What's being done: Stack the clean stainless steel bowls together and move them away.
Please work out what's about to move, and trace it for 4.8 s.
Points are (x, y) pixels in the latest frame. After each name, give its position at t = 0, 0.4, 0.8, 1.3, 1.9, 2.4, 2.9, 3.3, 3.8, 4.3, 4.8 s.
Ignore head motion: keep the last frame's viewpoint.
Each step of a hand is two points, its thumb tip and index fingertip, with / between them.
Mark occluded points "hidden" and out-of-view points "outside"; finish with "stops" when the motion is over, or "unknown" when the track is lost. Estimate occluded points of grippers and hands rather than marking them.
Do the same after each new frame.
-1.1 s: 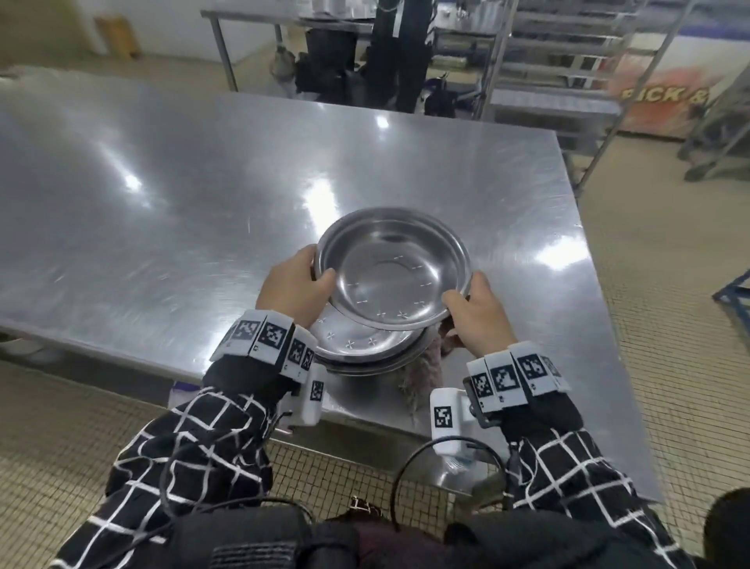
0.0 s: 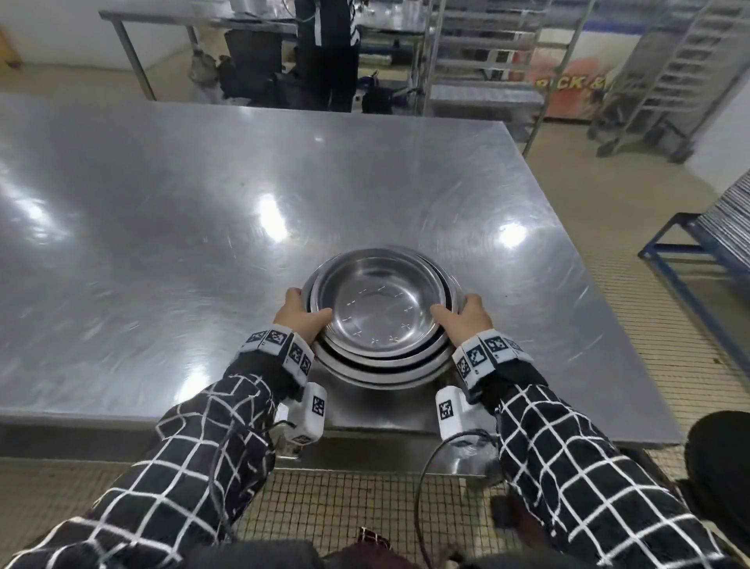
small stainless steel bowl: (380, 300) (376, 322) (376, 402) outside outside (409, 479) (398, 449) (402, 443) (403, 456) (405, 439) (404, 420)
stack of larger stainless steel bowls: (382, 326) (378, 348) (385, 440) outside outside (410, 493) (399, 461) (402, 456) (402, 466) (403, 449) (403, 429)
left hand: (330, 316)/(310, 300) (322, 332)/(304, 322) (312, 428)/(285, 419) outside outside (381, 488)/(349, 475) (374, 451)/(349, 438) (375, 446)/(352, 435) (384, 491)/(368, 449) (386, 471)/(371, 436) (385, 449)/(374, 421)
right hand: (434, 309)/(459, 302) (431, 331)/(460, 321) (440, 410)/(472, 381) outside/(503, 544) outside/(520, 560) (437, 485)/(450, 473) (425, 454)/(434, 433) (427, 445)/(438, 426) (411, 499)/(419, 464) (414, 478)/(423, 440) (419, 445)/(429, 422)

